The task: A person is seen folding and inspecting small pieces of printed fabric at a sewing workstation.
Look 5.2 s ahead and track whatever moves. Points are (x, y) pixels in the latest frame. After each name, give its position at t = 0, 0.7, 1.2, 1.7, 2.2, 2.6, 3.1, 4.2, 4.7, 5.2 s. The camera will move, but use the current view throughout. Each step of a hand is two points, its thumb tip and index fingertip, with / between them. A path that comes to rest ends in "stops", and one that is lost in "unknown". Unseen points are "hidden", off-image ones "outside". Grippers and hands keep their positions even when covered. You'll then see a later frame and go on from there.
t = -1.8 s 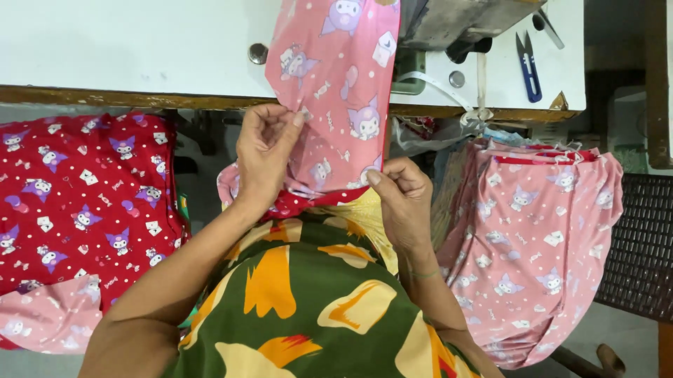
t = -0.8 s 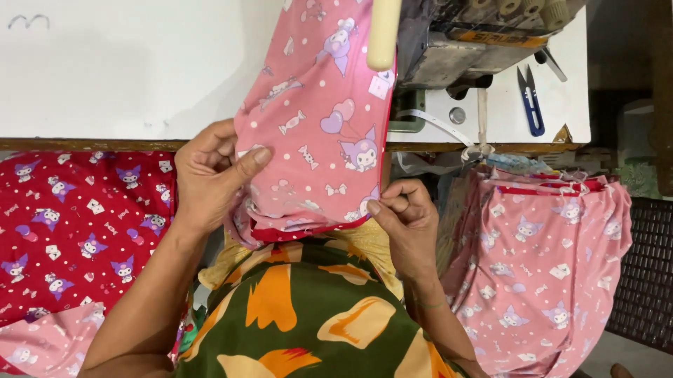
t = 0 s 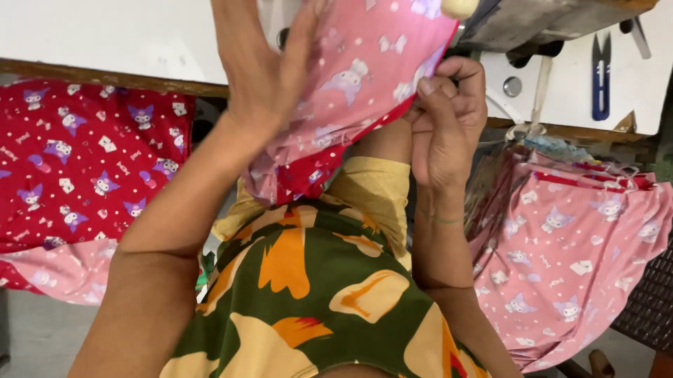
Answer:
pink and red printed garment: (352, 84) (323, 188) (350, 183) (355, 168) (354, 157) (354, 150) (355, 147) (357, 145) (355, 140) (366, 128)
right hand: (424, 81)/(441, 75) (363, 220)/(374, 205) (374, 232)/(371, 229) (373, 218)/(372, 214) (373, 209)/(390, 210) (355, 207)/(360, 195) (351, 208)/(352, 204) (373, 206)/(380, 196) (379, 206)/(383, 196) (397, 211)/(402, 207)

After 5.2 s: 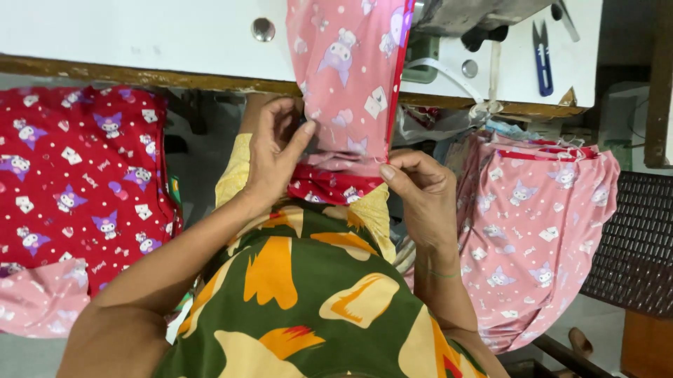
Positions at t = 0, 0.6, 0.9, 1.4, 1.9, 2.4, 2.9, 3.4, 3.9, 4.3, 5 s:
pink and red printed garment: (345, 94) (334, 79) (326, 74) (331, 38) outside outside outside outside (365, 7) (361, 10) (366, 5)
left hand: (312, 124)/(297, 106) (273, 100)/(272, 105) (245, 81)/(250, 114) (237, 67)/(245, 95) outside outside outside (360, 53)/(357, 36) (368, 80)/(364, 72) (361, 78)/(361, 73) (391, 96)/(384, 83)
right hand: (381, 169)/(385, 166) (387, 167)/(387, 169) (391, 163)/(391, 165) (389, 147)/(390, 149) (406, 72)/(405, 78) (427, 3)/(436, 5) outside (394, 62)/(399, 58) (382, 84)/(390, 70) (373, 84)/(379, 70) (407, 87)/(409, 82)

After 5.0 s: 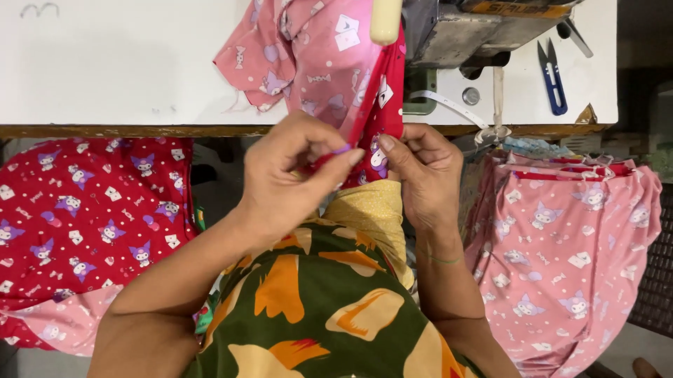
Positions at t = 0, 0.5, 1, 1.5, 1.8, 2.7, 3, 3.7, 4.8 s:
pink and red printed garment: (331, 73) (335, 78) (333, 75) (327, 80) (331, 89) (324, 77) (318, 65) (316, 68) (323, 142)
left hand: (357, 154)/(347, 145) (383, 168)/(397, 157) (379, 162)/(393, 152) (307, 110)/(279, 96) (322, 111)/(335, 128) (286, 77)/(248, 49) (278, 61)/(241, 29) outside/(233, 14) (345, 172)/(338, 169)
right hand: (383, 137)/(386, 131) (392, 146)/(393, 130) (398, 136)/(390, 136) (413, 117)/(408, 123) (419, 116)/(414, 120) (390, 139)/(385, 140) (391, 129)/(385, 135) (386, 74)/(381, 78) (359, 195)/(361, 184)

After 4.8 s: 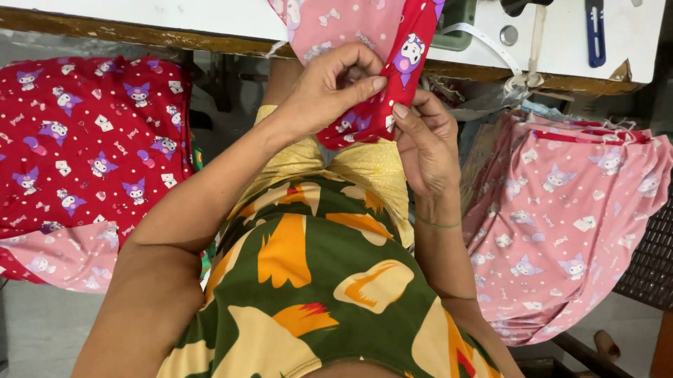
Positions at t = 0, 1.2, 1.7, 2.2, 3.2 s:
pink and red printed garment: (363, 42) (364, 78) (372, 123) (376, 126) (357, 59)
left hand: (382, 83)/(376, 77) (342, 159)/(335, 145) (365, 206)/(378, 198) (372, 205)/(381, 197) (293, 66)/(299, 59)
right hand: (397, 110)/(399, 98) (378, 139)/(385, 134) (374, 186)/(378, 177) (380, 194)/(384, 185) (391, 179)/(392, 174)

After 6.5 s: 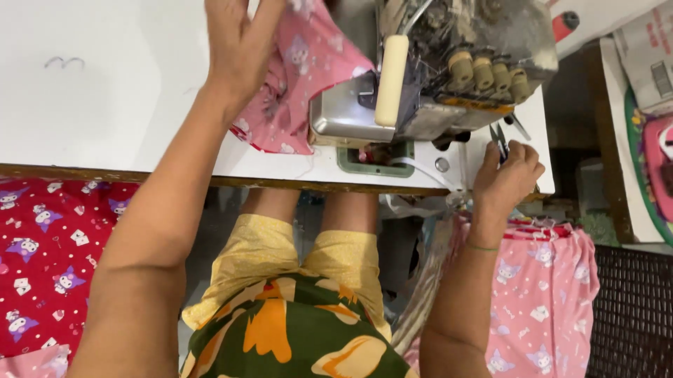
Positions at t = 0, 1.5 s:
blue thread snips: (502, 147) (326, 135)
right hand: (493, 144)/(509, 144) (340, 124)/(362, 111)

